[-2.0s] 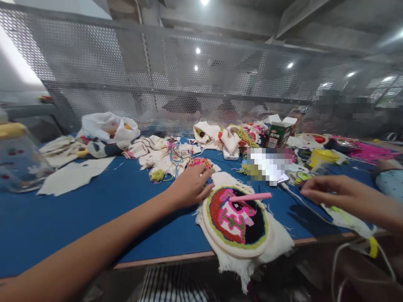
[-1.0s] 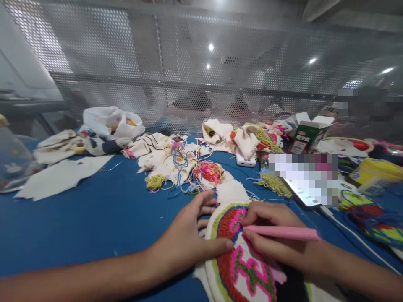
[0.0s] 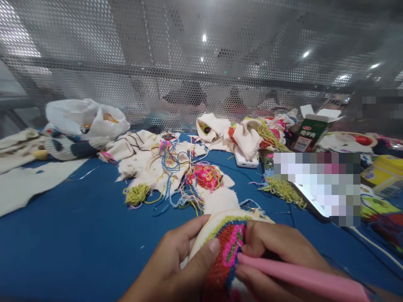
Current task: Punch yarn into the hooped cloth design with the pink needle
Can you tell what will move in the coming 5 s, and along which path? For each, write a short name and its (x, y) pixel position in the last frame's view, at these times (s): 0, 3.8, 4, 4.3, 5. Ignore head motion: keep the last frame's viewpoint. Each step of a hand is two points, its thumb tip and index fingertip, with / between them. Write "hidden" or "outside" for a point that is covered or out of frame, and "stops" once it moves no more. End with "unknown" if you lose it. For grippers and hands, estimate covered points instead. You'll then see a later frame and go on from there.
embroidery hoop with colorful cloth design: (234, 273) hidden hidden (244, 284) (249, 298)
pink punch needle: (299, 277) (306, 290) (304, 279) (288, 258) (287, 254)
right hand: (243, 260)/(263, 275) (259, 232)/(241, 224) (251, 246)/(238, 208) (251, 271)/(250, 190) (297, 219)/(313, 190)

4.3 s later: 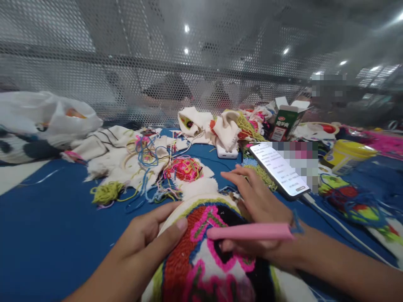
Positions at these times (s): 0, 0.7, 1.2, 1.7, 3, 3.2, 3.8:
embroidery hoop with colorful cloth design: (213, 262) (219, 278) (218, 275) (201, 254) (205, 250) (205, 252) (206, 248)
pink punch needle: (251, 232) (250, 228) (250, 228) (237, 217) (258, 216) (260, 211) (268, 200)
left hand: (199, 222)/(204, 199) (198, 218)/(205, 203) (197, 217)/(206, 200) (182, 204)/(194, 191) (198, 222)/(202, 208) stops
right hand: (221, 249)/(223, 176) (268, 199)/(282, 173) (260, 227)/(257, 191) (198, 218)/(210, 226) (209, 218)/(228, 236) (212, 213)/(231, 232) (224, 203)/(242, 220)

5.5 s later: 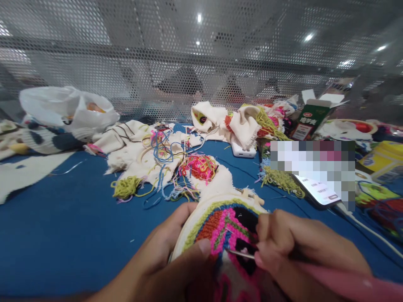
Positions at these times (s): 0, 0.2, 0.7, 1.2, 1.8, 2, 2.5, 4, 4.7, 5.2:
embroidery hoop with colorful cloth design: (228, 262) (231, 261) (230, 262) (229, 261) (231, 260) (231, 258) (228, 259) (231, 270) (231, 263) (230, 264)
pink punch needle: (324, 278) (327, 249) (325, 254) (323, 247) (324, 236) (324, 234) (318, 235) (283, 245) (334, 261) (327, 263)
left hand: (217, 230)/(223, 217) (217, 229)/(219, 208) (217, 232)/(218, 209) (218, 230)/(220, 205) (217, 232)/(222, 203) (217, 230)/(222, 207) (217, 236)/(221, 206) (219, 235)/(223, 207) stops
right hand: (252, 240)/(290, 275) (256, 224)/(292, 250) (253, 224)/(283, 258) (250, 223)/(283, 254) (257, 220)/(287, 246) (260, 220)/(285, 243) (243, 220)/(270, 245) (233, 244)/(251, 258) (263, 234)/(290, 272) (252, 239)/(288, 270)

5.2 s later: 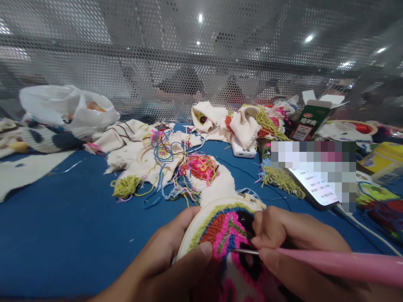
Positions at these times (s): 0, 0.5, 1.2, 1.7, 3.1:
embroidery hoop with colorful cloth design: (230, 263) (229, 262) (228, 268) (236, 272) (238, 272)
pink punch needle: (327, 263) (309, 276) (288, 290) (320, 247) (331, 244)

